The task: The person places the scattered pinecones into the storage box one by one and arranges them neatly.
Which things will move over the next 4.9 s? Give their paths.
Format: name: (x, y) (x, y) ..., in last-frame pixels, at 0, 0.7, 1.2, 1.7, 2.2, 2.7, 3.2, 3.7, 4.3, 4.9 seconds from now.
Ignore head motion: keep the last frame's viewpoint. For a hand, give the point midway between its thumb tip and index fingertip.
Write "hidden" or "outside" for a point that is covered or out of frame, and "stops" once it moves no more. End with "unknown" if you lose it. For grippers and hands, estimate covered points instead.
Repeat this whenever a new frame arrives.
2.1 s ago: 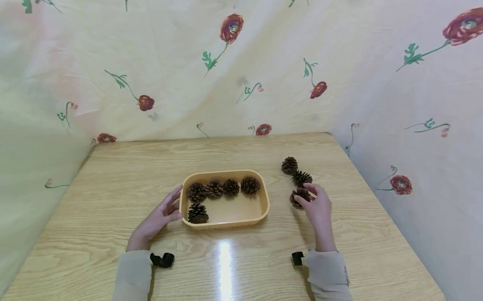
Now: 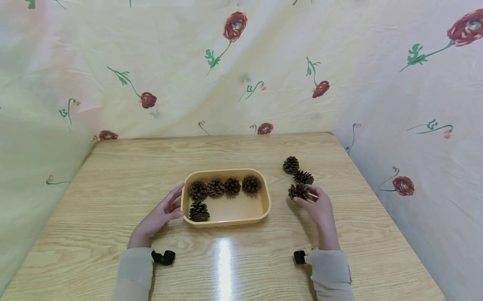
brown pinecone: (298, 192) (273, 190) (249, 193) (234, 201) (223, 206) (218, 210) stops
right hand: (309, 191) (283, 190) (258, 193) (242, 200) (231, 205) (227, 208) (226, 211) (229, 208) (238, 202) (250, 197)

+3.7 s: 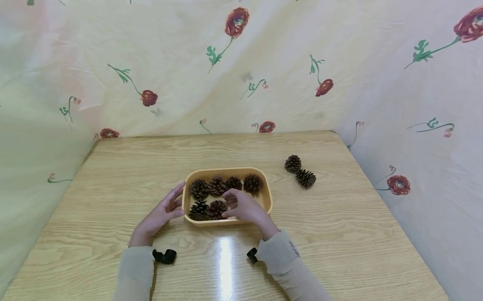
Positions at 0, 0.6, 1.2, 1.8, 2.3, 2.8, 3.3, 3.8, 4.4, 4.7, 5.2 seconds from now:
brown pinecone: (306, 178) (306, 178) (306, 178) (306, 178) (306, 178) (305, 178) (306, 177) (306, 177) (301, 179) (294, 180) (280, 183)
right hand: (229, 206) (239, 201) (251, 196) (286, 181) (312, 174) (318, 174) (318, 177) (318, 176) (313, 179) (307, 180) (294, 183)

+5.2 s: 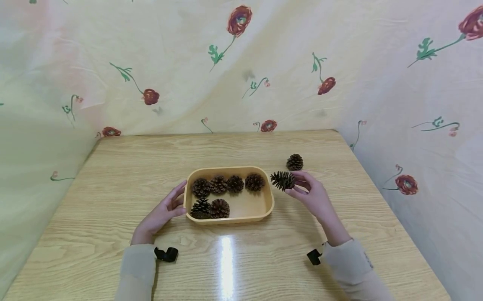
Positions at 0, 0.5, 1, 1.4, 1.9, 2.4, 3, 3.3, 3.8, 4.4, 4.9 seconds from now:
brown pinecone: (283, 181) (267, 185) (249, 195) (240, 199) (237, 202) (236, 204) stops
right hand: (297, 181) (280, 186) (263, 196) (254, 200) (250, 203) (250, 203) (248, 203) (247, 203) (246, 205) (244, 205) (259, 197)

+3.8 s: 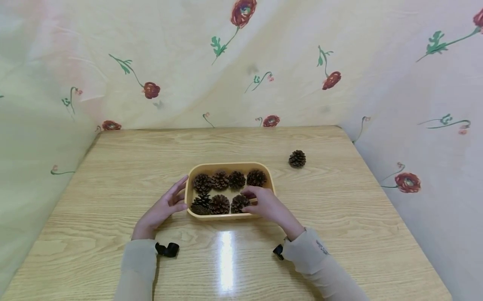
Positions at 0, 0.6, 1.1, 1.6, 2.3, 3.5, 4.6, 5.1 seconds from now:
brown pinecone: (297, 159) (297, 159) (297, 159) (297, 159) (297, 159) (297, 162) (286, 171) (274, 181)
right hand: (248, 201) (246, 202) (261, 193) (281, 179) (313, 158) (308, 160) (297, 171) (285, 180)

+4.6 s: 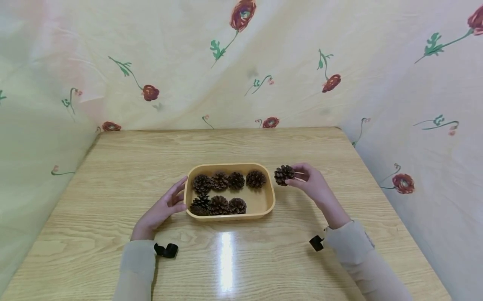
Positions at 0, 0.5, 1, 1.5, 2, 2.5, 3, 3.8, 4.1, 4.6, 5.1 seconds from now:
brown pinecone: (285, 175) (272, 184) (260, 194) (259, 198) (260, 201) (255, 202) stops
right hand: (296, 174) (284, 184) (271, 194) (270, 199) (268, 198) (264, 202) (262, 203) (263, 202) (264, 201) stops

